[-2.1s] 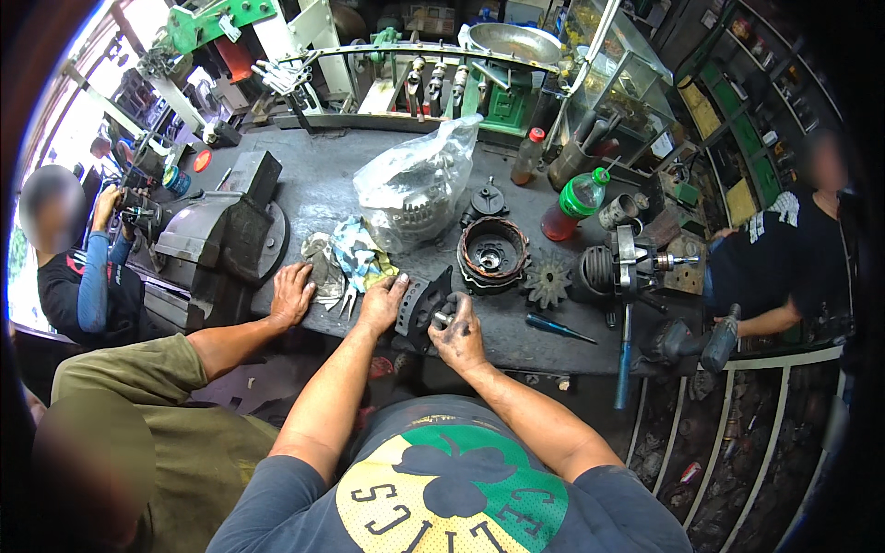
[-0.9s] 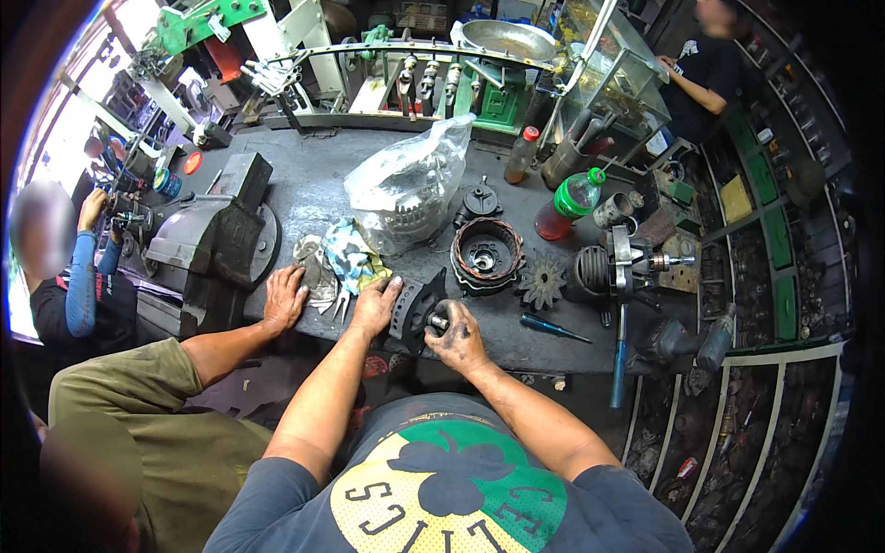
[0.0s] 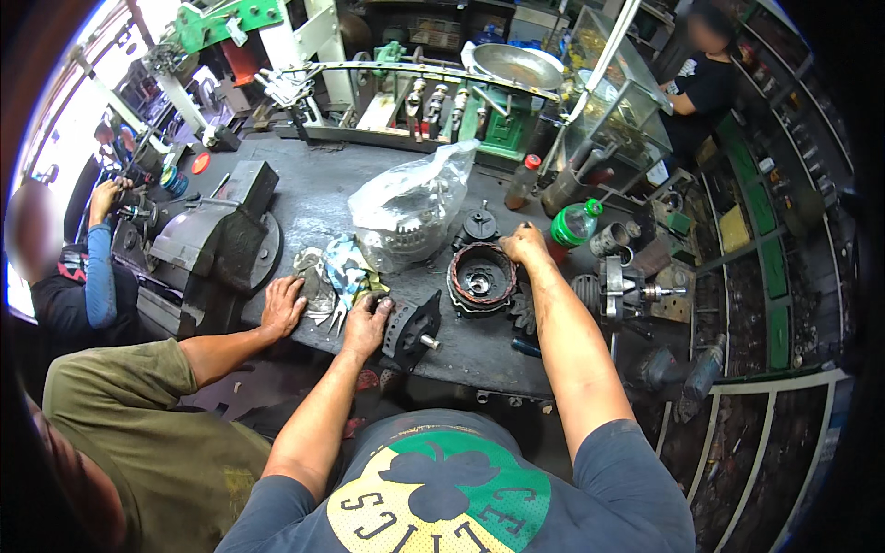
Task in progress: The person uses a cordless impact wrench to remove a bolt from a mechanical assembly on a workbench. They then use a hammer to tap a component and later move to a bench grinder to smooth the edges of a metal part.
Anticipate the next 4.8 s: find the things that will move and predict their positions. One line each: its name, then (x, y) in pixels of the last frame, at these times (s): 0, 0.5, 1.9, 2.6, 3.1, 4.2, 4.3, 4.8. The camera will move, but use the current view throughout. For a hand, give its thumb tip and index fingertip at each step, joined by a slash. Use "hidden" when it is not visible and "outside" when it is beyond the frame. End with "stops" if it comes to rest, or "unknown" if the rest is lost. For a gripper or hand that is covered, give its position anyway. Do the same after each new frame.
dark alternator end housing with rotor shaft: (409, 329) (395, 338) (405, 349) (435, 374) (456, 449) (436, 438) (430, 426) (275, 331)
left hand: (384, 300)/(383, 298) (406, 365)/(370, 334) (385, 324)/(370, 316) (413, 356)/(393, 341) (447, 447)/(419, 426) (417, 442)/(391, 406) (411, 428)/(381, 391) (241, 393)/(225, 387)
right hand: (499, 237)/(517, 232) (410, 330)/(405, 300) (424, 329)/(439, 328) (459, 358)/(474, 350) (473, 458)/(462, 414) (431, 437)/(459, 390) (424, 420)/(451, 375) (269, 326)/(276, 272)

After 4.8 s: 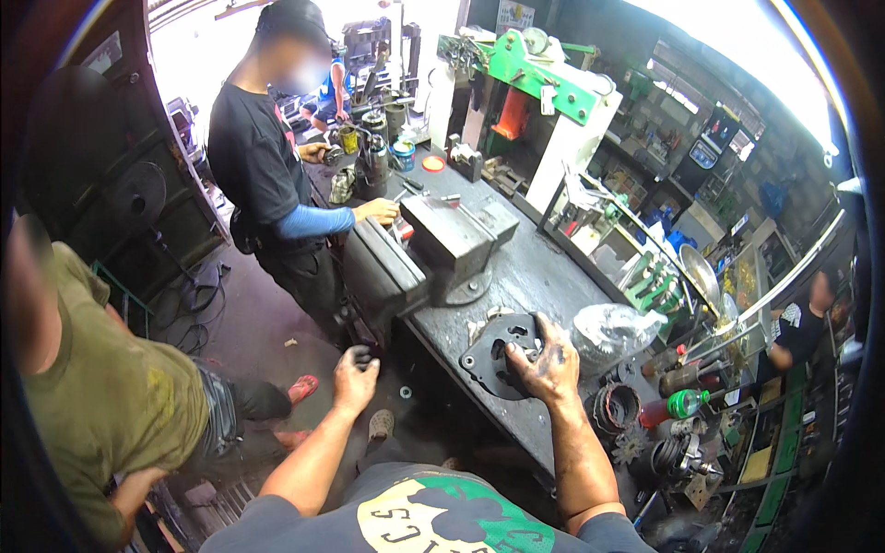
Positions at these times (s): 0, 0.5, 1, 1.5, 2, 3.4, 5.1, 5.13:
dark alternator end housing with rotor shaft: (507, 355) (470, 285) (473, 277) (467, 275) (462, 271) (447, 268) (383, 248) (381, 245)
steel vise handle bar: (362, 332) (380, 370) (344, 279) (394, 382) (395, 383) (316, 274) hidden hidden
left hand: (379, 365)/(364, 347) (384, 378)/(386, 362) (349, 330)/(371, 299) (369, 389)/(387, 375) (363, 397)/(374, 389) (327, 338)/(346, 314) (400, 287)/(423, 277) (396, 283)/(419, 272)
right hand: (513, 350)/(542, 318) (471, 275)/(503, 250) (466, 264)/(499, 243) (462, 262)/(494, 241) (450, 256)/(482, 235) (439, 257)/(472, 233) (515, 471)/(537, 459) (528, 479)/(548, 471)

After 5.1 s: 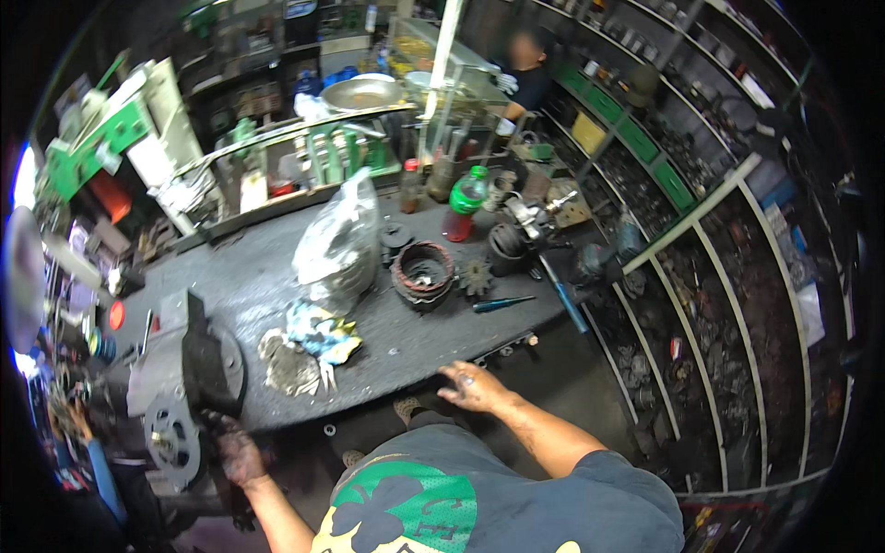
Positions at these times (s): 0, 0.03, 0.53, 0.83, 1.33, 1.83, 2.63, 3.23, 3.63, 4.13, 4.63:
dark alternator end housing with rotor shaft: (172, 440) (168, 440) (162, 449) (173, 438) (180, 441) (204, 408) (191, 420) stops
claw hammer with blue handle: (557, 285) (557, 285) (552, 274) (555, 277) (534, 339) (269, 374) (124, 415) (130, 413) (116, 422) (133, 424) (139, 419)
left hand: (212, 435)/(205, 410) (208, 438)/(200, 411) (187, 452)/(182, 419) (192, 442)/(184, 414) (204, 444)/(194, 416) (228, 417)/(220, 402) (215, 407)/(214, 382) stops
right hand: (437, 395)/(434, 368) (452, 384)/(452, 359) (544, 282)/(549, 276) (550, 278)/(557, 276) (532, 351)/(542, 341) (324, 370)/(307, 349) (171, 404)/(160, 384) (175, 399)/(166, 379) (162, 406)/(146, 388) (184, 405)/(177, 384) (189, 400)/(183, 381)

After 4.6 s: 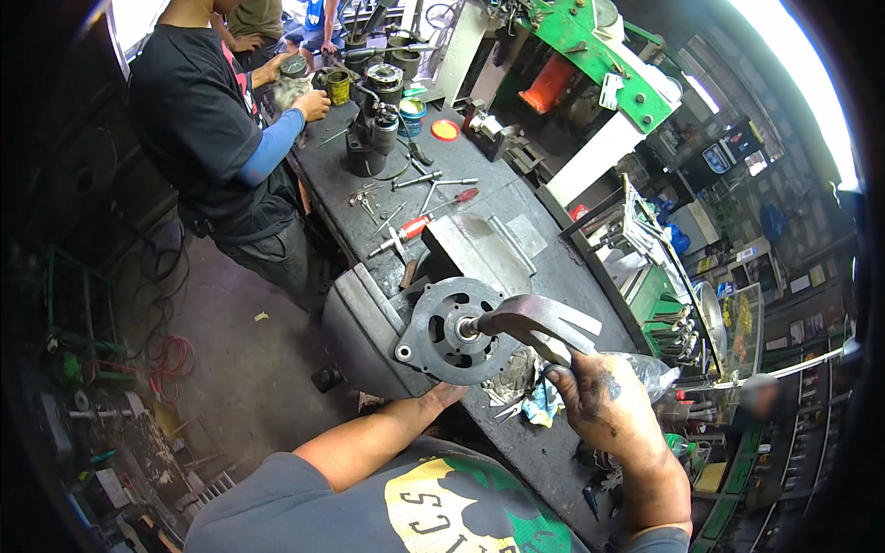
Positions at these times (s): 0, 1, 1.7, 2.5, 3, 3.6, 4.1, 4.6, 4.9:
dark alternator end housing with rotor shaft: (463, 330) hidden (457, 333) (427, 312) (440, 315) (522, 405) (553, 413) (543, 409) (542, 410)
claw hammer with blue handle: (556, 351) (559, 353) (581, 370) (528, 444) hidden hidden (528, 455) stops
right hand: (555, 376)/(564, 359) (551, 377)/(566, 362) (570, 387)/(576, 364) (520, 431)/(539, 412) (504, 338)/(468, 324) (541, 472)/(587, 382) (585, 408)/(569, 410) (582, 451)/(561, 437) (586, 454)/(571, 437)

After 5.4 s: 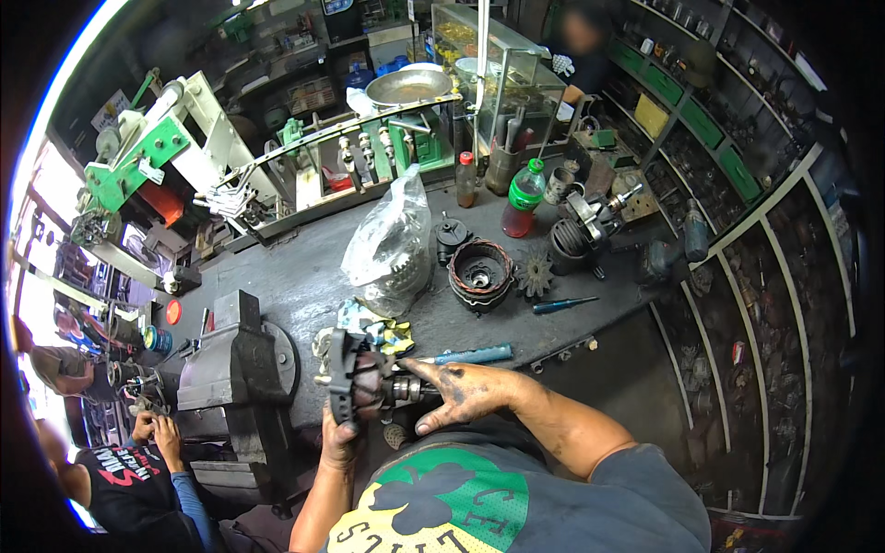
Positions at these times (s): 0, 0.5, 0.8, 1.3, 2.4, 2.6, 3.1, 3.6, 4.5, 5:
dark alternator end housing with rotor shaft: (362, 380) (428, 348) (420, 344) (431, 345) stops
star-shaped metal alternator fan: (535, 274) (535, 274) (535, 274) (534, 275) (381, 354) (356, 378) (379, 391) (368, 391) (367, 393) (334, 412)
round dark metal pulley: hidden hidden hidden hidden (530, 269) (530, 269) (528, 272) (538, 279) (389, 396) (337, 404)
left hand: (352, 429)/(358, 384) (424, 346)/(421, 345) (424, 335)/(405, 348) (422, 349)/(395, 350) (370, 375)/(367, 364) (353, 397)/(349, 385) (363, 408)/(360, 393) (352, 405)/(351, 391) (364, 402)/(368, 373) (324, 407)/(325, 395)
right hand: (417, 428)/(406, 361) (447, 365)/(456, 344) (444, 358)/(448, 343) (521, 302)/(557, 264) (488, 374)/(492, 323) (510, 349)/(519, 310) (518, 304)/(527, 276) (528, 293)/(540, 279) (408, 422)/(384, 366) (453, 396)/(446, 367)

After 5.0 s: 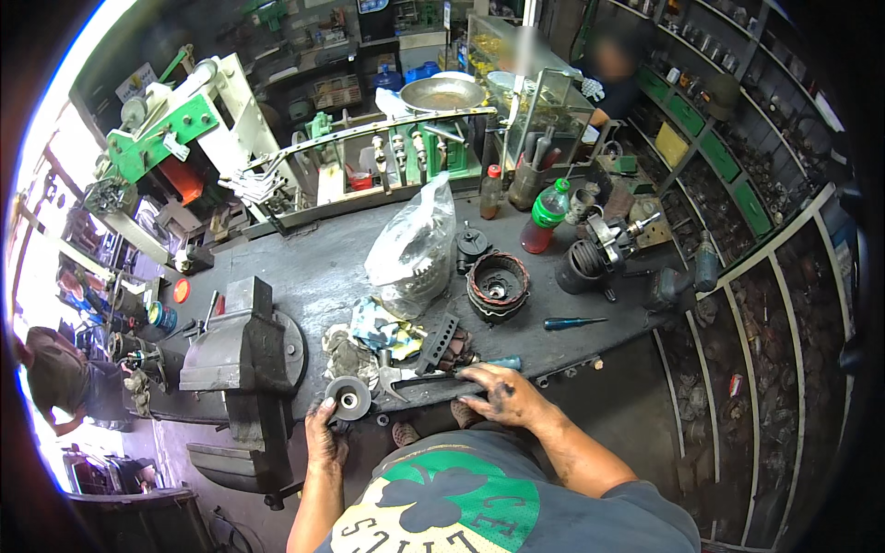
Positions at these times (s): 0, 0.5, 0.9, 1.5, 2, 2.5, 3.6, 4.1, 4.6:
dark alternator end housing with rotor shaft: (445, 346) (445, 346) (445, 346) (444, 351) (450, 363) (485, 444) hidden hidden hidden
star-shaped metal alternator fan: (343, 406) (366, 375) (354, 374) (347, 452) (329, 508) outside outside (175, 536) (137, 469)
round dark metal pulley: (348, 398) (371, 364) (354, 362) (340, 456) (328, 512) outside outside (165, 537) (129, 471)
left hand: (333, 401)/(334, 389) (353, 360)/(350, 358) (351, 365)/(354, 365) (362, 461)/(328, 441) (345, 514)/(321, 503) outside outside (175, 533)/(169, 531) (137, 470)/(136, 471)
right hand: (464, 401)/(461, 372) (486, 399)/(485, 372) (488, 379)/(489, 370) (453, 320)/(460, 324) (480, 349)/(481, 337) (505, 440)/(508, 418) (373, 517)/(374, 506) (227, 489)/(229, 480) (177, 452)/(180, 446)

